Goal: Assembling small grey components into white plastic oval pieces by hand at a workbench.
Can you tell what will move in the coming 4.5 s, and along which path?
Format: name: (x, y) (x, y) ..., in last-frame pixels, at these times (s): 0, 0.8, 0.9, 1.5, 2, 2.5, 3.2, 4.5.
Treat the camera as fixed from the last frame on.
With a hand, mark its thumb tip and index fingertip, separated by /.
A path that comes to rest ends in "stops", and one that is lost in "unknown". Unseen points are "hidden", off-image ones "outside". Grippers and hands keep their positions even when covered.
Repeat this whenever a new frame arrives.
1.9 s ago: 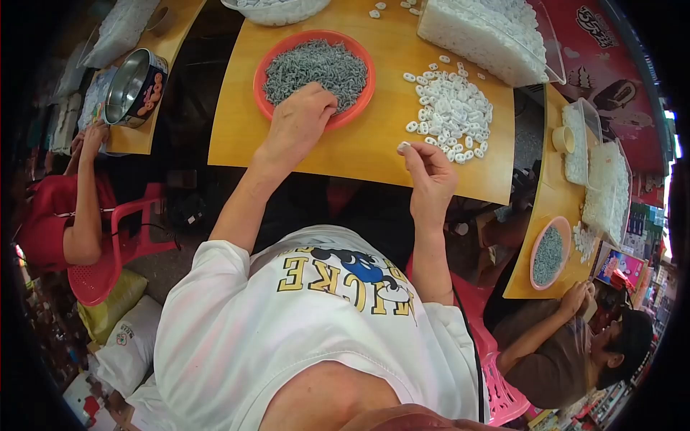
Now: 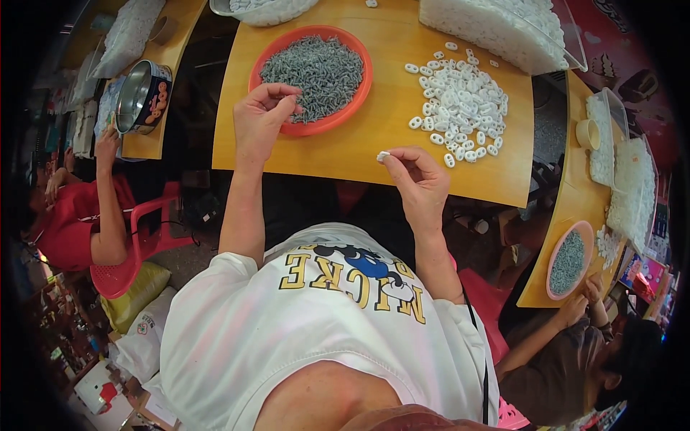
white plastic oval piece: hidden (399, 144) (398, 145) (395, 146) (397, 143) (439, 135) hidden (416, 139)
small grey pin: (299, 103) (389, 138) (390, 140) (389, 143) (391, 143) hidden hidden hidden
left hand: (293, 97)/(296, 92) (379, 136)/(383, 126) (380, 137)/(384, 125) (379, 144)/(382, 129) (384, 145)/(386, 129) (379, 131)/(382, 118) (401, 119)/(400, 113) (398, 125)/(403, 120)

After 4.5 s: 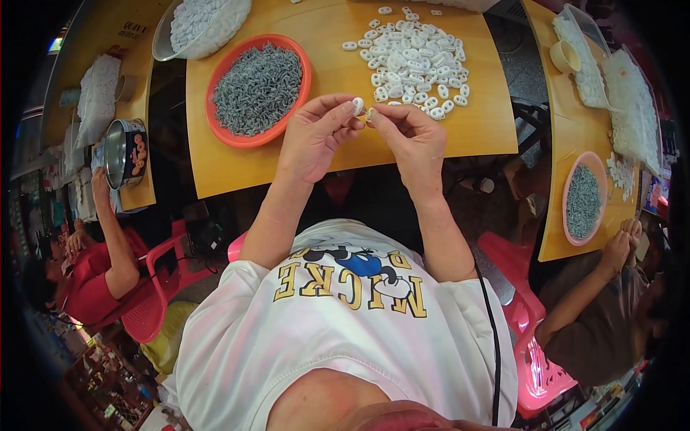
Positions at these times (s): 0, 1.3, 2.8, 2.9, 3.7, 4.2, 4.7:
white plastic oval piece: (370, 113) (368, 116) (366, 125) (365, 125) (365, 126) (369, 118) (272, 59)
white plastic oval piece: (357, 106) (365, 108) (364, 117) (364, 118) (364, 122) (369, 115) (271, 56)
left hand: (347, 106)/(352, 99) (356, 113)/(360, 100) (355, 135)/(358, 111) (356, 135)/(359, 113) (354, 131)/(358, 116) (356, 126)/(361, 109) (257, 60)/(261, 52)
right hand: (378, 119)/(378, 109) (375, 116)/(375, 108) (367, 134)/(367, 107) (367, 134)/(368, 109) (368, 133)/(368, 115) (374, 128)/(375, 104) (387, 121)/(387, 97)

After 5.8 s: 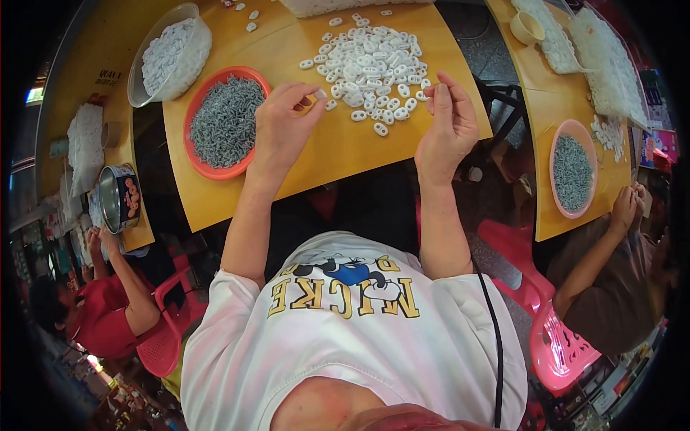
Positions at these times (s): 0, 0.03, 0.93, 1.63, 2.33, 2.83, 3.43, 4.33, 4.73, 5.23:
white plastic oval piece: (320, 94) (317, 92) (334, 111) (353, 106) (372, 101) (356, 111) (339, 126) stops
small grey pin: hidden hidden hidden hidden hidden (271, 129) (325, 123) (331, 132) hidden hidden
left hand: (322, 102)/(319, 90) (319, 101)/(316, 89) (330, 116)/(326, 108) (246, 138)/(243, 130) (249, 146)/(248, 140) (254, 132)/(259, 123) (312, 123)/(315, 113) (325, 132)/(324, 115) (314, 120)/(319, 108) (324, 127)/(330, 125)
right hand: (441, 88)/(441, 73) (440, 87)/(439, 73) (360, 117)/(353, 104) (405, 94)/(404, 85) (376, 107)/(376, 96) (361, 115)/(359, 104) (344, 131)/(342, 122) (340, 135)/(339, 130) (344, 127)/(344, 122) (341, 131)/(339, 126)

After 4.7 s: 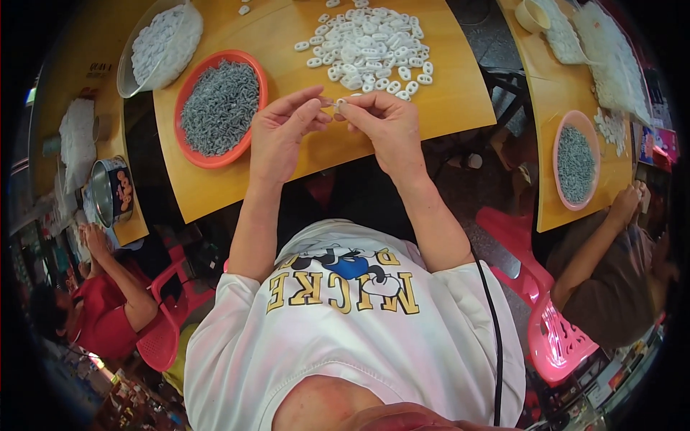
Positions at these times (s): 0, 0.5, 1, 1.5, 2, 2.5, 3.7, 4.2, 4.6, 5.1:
white plastic oval piece: (339, 105) (340, 110) (339, 110) (406, 71) (350, 100) (350, 103) (352, 105) (351, 103) (348, 104) (345, 106)
white plastic oval piece: hidden hidden hidden (319, 62) (329, 89) (335, 97) (337, 99) (336, 98) (344, 99) (343, 100)
left hand: (317, 102)/(322, 90) (328, 109)/(333, 108) (330, 113)/(336, 110) (320, 69)/(319, 56) (317, 90)/(325, 81) (322, 98)/(332, 88) (325, 100)/(333, 92) (326, 101)/(331, 92) (332, 103)/(338, 93) (331, 107)/(336, 93)
right hand: (348, 110)/(348, 105) (345, 114)/(343, 109) (345, 115)/(343, 112) (410, 80)/(411, 70) (359, 102)/(359, 93) (356, 106)/(355, 101) (356, 106)/(355, 104) (355, 107)/(355, 103) (354, 105)/(355, 101) (348, 114)/(349, 90)

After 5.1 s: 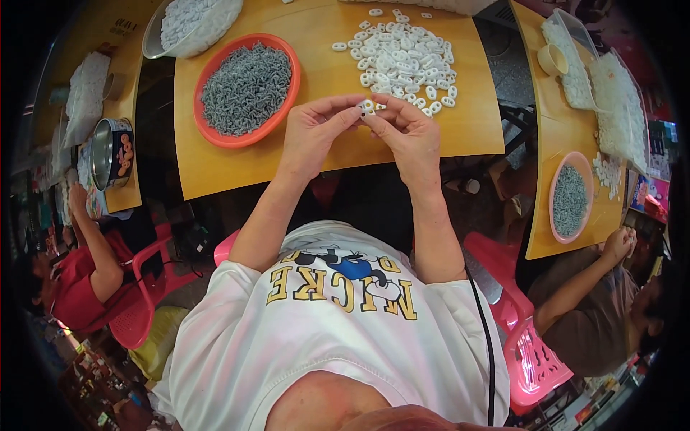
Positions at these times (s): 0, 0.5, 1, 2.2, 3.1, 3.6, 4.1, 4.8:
white plastic oval piece: (368, 111) (364, 117) (363, 121) (369, 119) (360, 131) (361, 131) (364, 128) (360, 119)
white plastic oval piece: (367, 106) (364, 110) (363, 115) (368, 115) (359, 126) (361, 126) (364, 125) (360, 117)
left hand: (355, 110)/(360, 97) (358, 129)/(361, 105) (352, 128)/(358, 106) (345, 127)/(357, 112) (350, 142)/(353, 118) (352, 135)/(353, 119) (354, 131)/(356, 119) (353, 122)/(360, 114)
right hand: (370, 119)/(373, 97) (369, 123)/(368, 101) (366, 129)/(367, 106) (368, 129)/(370, 102) (364, 141)/(364, 115) (362, 142)/(363, 115) (365, 137)/(364, 114) (363, 129)/(368, 96)

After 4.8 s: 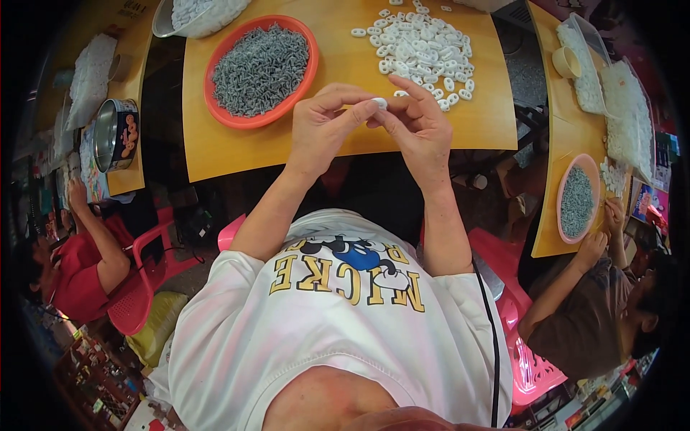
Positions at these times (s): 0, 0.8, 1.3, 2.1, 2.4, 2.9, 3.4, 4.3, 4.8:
white plastic oval piece: hidden hidden hidden (371, 76) (386, 89) (378, 100) (380, 101) (379, 108) (365, 114)
small white plastic part: hidden hidden (473, 83) (414, 86) (391, 91) (380, 100) (381, 101) (379, 108) (365, 114)
small grey pin: hidden hidden hidden hidden hidden hidden hidden (268, 77) (354, 115)
left hand: (372, 107)/(379, 100) outside (385, 72)/(386, 61) (367, 73)/(369, 70) (382, 85)/(382, 77) (368, 95)/(375, 92) (369, 105)/(373, 97) (265, 82)/(266, 77) (343, 116)/(348, 109)
right hand: (381, 114)/(388, 82) (422, 99)/(425, 80) (480, 90)/(481, 80) (425, 93)/(423, 82) (396, 101)/(395, 93) (392, 107)/(391, 96) (388, 110)/(386, 102) (383, 113)/(382, 101) (371, 119)/(369, 110)

